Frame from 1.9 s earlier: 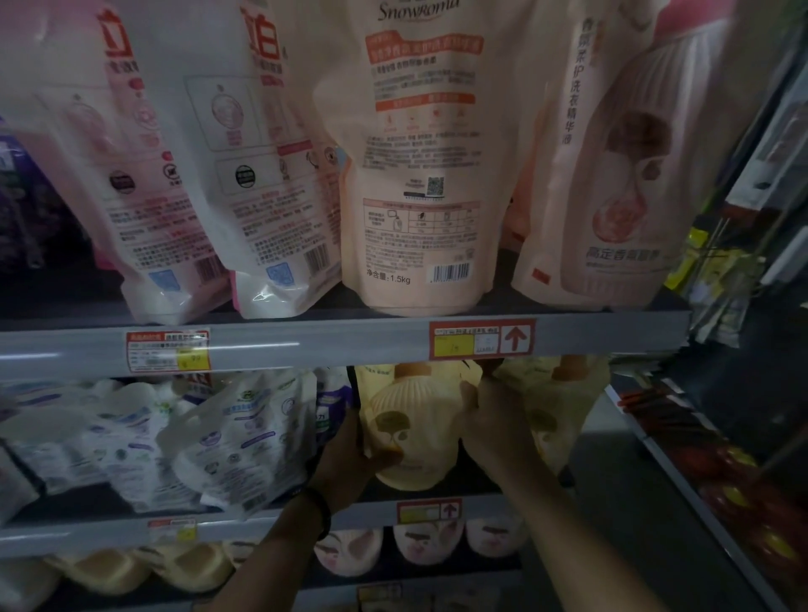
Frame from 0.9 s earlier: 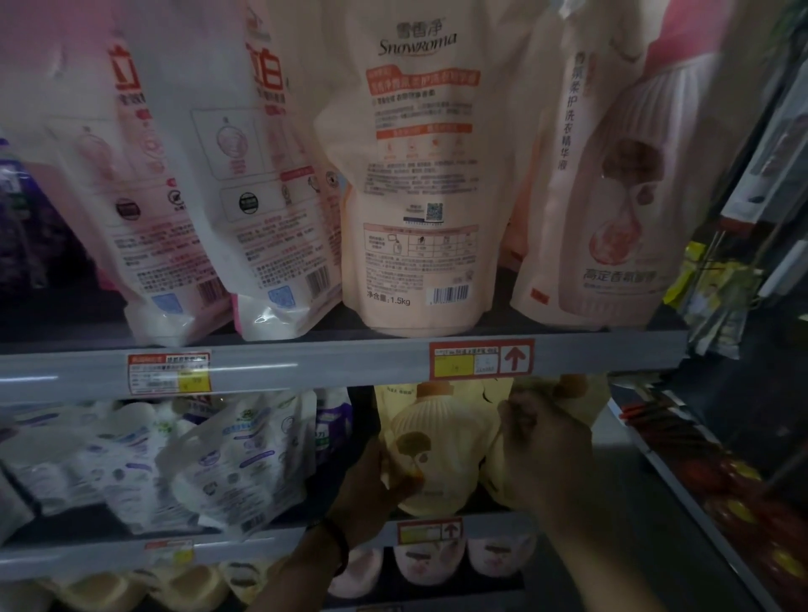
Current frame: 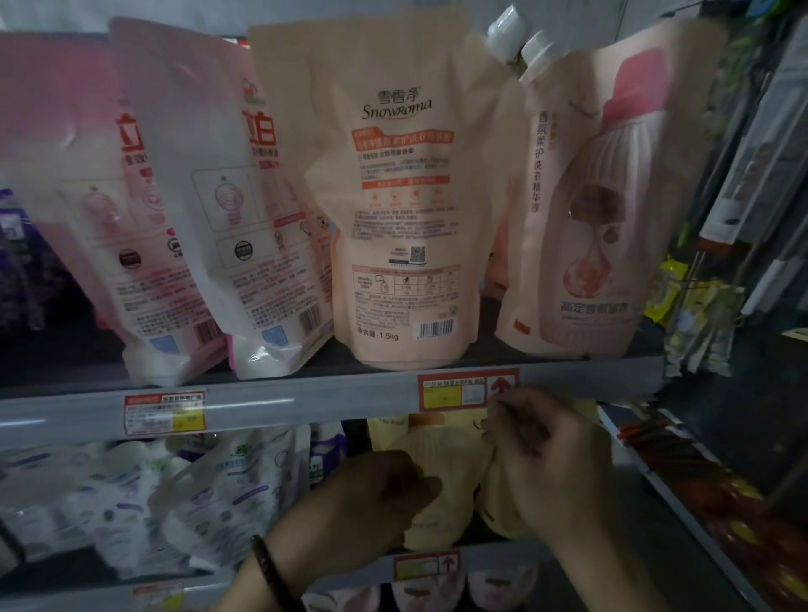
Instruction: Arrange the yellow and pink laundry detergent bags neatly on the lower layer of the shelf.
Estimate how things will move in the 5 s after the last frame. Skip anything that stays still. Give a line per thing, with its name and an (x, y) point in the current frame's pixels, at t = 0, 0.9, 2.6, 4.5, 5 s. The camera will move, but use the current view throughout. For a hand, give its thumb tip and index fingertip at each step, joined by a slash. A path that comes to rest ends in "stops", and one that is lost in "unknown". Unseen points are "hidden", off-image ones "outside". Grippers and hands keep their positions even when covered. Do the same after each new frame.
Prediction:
peach Snowroma detergent pouch: (404, 198) (404, 198) (403, 215) (382, 207) (376, 198)
left hand: (438, 470)/(416, 503) (379, 235)/(325, 174) (373, 229)/(382, 215) (388, 240)/(387, 266) unknown
right hand: (487, 410)/(489, 413) (459, 247)/(480, 206) (387, 291)/(432, 204) (374, 260)/(388, 172) (343, 256)/(396, 171)

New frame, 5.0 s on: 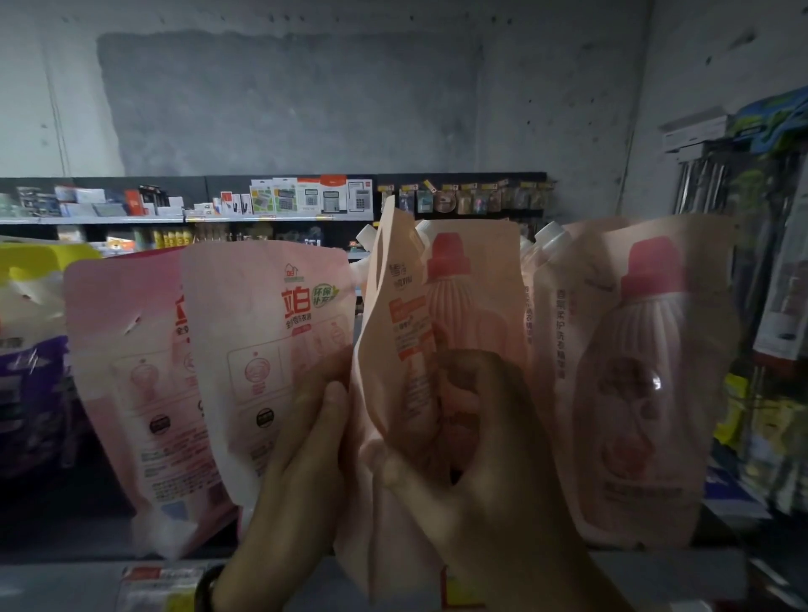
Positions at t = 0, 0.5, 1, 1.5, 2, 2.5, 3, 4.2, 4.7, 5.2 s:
peach Snowroma detergent pouch: (394, 391) (390, 389) (428, 384) (444, 378) (441, 375) (433, 379) (447, 374) (461, 372) stops
right hand: (355, 466)/(414, 363) (353, 414)/(388, 367) (441, 362)/(438, 362) (475, 353)/(466, 328) (497, 349)/(506, 355) (519, 364)/(526, 370) (523, 349)/(541, 332) (376, 492)/(387, 477) (239, 525)/(272, 487) (204, 522)/(249, 463)

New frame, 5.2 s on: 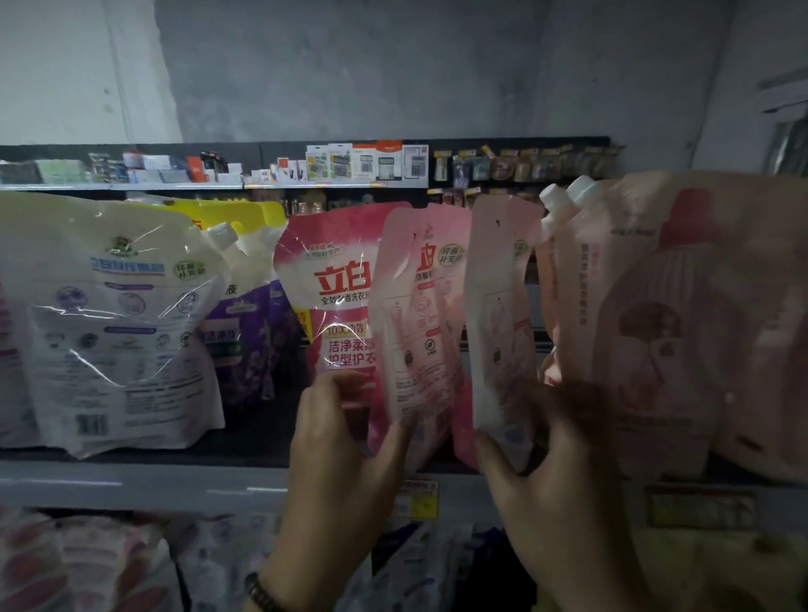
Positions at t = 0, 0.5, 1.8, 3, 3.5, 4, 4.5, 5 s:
pink Liby detergent pouch: (501, 334) (501, 328) (494, 336) (493, 334) (495, 340) (519, 345) (534, 338) (504, 338)
pink Liby detergent pouch: (417, 334) (418, 324) (347, 330) (325, 329) (289, 327) stops
left hand: (416, 416)/(380, 386) (451, 413)/(409, 367) (329, 412)/(332, 363) (312, 412)/(257, 355) (465, 387)/(457, 345) (462, 336)/(506, 352) (449, 348)/(476, 370) (419, 382)/(440, 368)
right hand: (474, 439)/(501, 394) (471, 431)/(512, 378) (458, 397)/(519, 348) (457, 380)/(507, 337) (491, 381)/(494, 339) (524, 414)/(509, 378) (553, 409)/(580, 407) (579, 382)/(573, 396)

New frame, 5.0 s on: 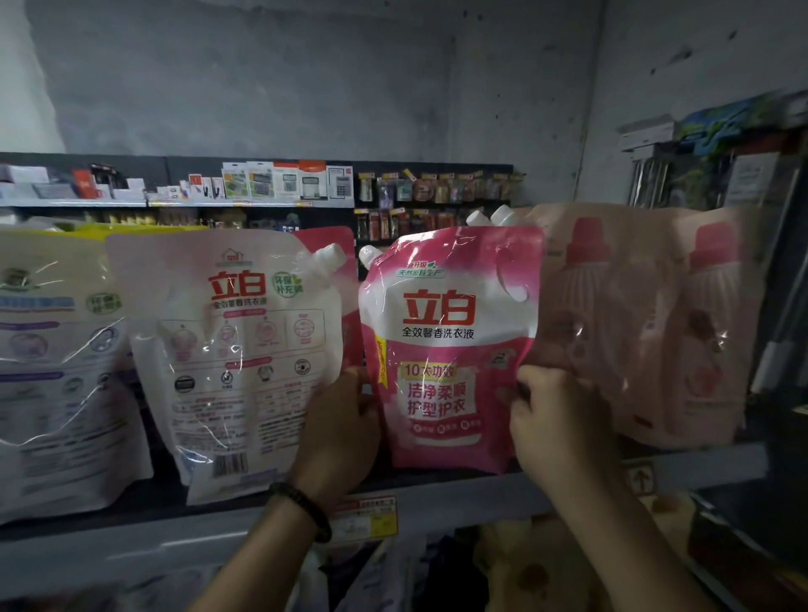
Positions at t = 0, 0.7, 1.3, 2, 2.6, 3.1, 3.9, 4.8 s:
pink Liby detergent pouch: (448, 351) (431, 353) (442, 351) stops
pink Liby detergent pouch: (234, 362) (234, 362) (234, 362) (234, 362) (234, 362) (234, 362) (200, 364) (75, 368)
left hand: (369, 401)/(390, 385) (358, 402)/(366, 396) (405, 444)/(382, 394) (414, 449)/(393, 392) (303, 403)/(307, 406) (208, 405)/(150, 389) (209, 398)/(213, 388) (170, 427)/(161, 404)
right hand: (514, 385)/(510, 397) (505, 381)/(507, 383) (521, 376)/(523, 383) (459, 374)/(481, 377) (334, 405)/(350, 393) (252, 423)/(275, 380) (227, 440)/(257, 380) (113, 444)/(203, 341)

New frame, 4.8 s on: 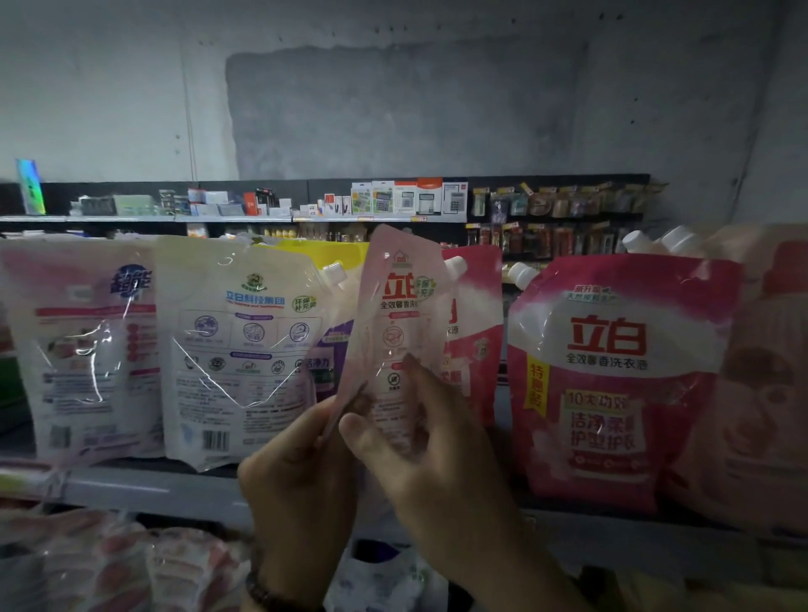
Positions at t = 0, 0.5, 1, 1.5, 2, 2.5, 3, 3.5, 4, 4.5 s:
pink Liby detergent pouch: (394, 360) (406, 354) (416, 367) (427, 369) (428, 368) (427, 366) (434, 365) (432, 364) (428, 358) (428, 358)
right hand: (344, 419)/(391, 344) (341, 406)/(376, 380) (438, 344)/(432, 372) (451, 343)/(447, 374) (477, 359)/(484, 367) (492, 359)/(504, 346) (515, 376)/(514, 368) (525, 405)/(529, 406) (527, 472)/(523, 485) (530, 549)/(539, 607)

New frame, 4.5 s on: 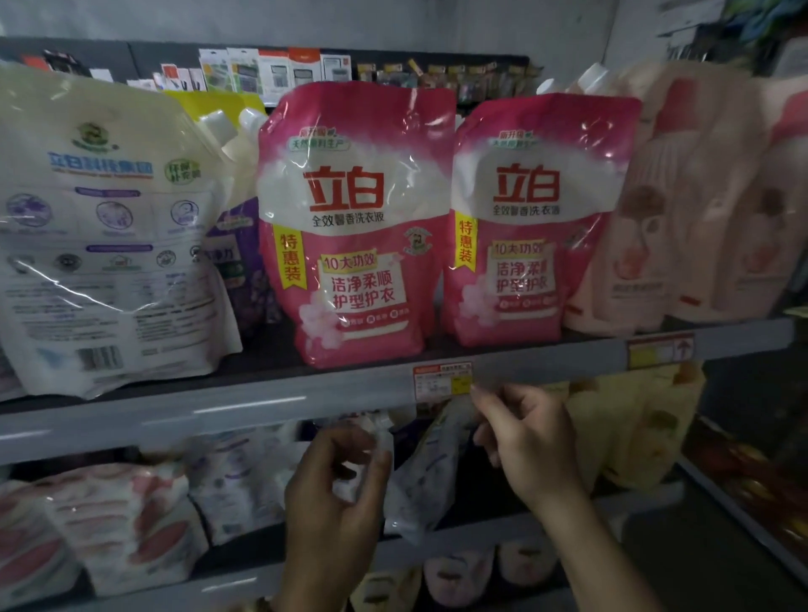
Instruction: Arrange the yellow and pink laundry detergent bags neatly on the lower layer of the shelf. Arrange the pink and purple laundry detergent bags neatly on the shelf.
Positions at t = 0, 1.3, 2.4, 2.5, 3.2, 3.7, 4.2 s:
small purple and white detergent pouch with yellow top: (427, 477) (481, 454) (516, 493) (518, 491) (529, 492) (497, 468) (480, 455)
left hand: (380, 444)/(369, 450) (469, 505)/(475, 509) (438, 464)/(452, 451) (436, 451)/(453, 442) (452, 443)/(462, 450) (419, 450)/(421, 468) (414, 443)/(409, 451)
right hand: (476, 384)/(484, 427) (450, 464)/(454, 461) (535, 446)/(524, 465) (535, 445)/(525, 467) (549, 446)/(536, 468) (536, 417)/(542, 450) (523, 393)/(525, 403)

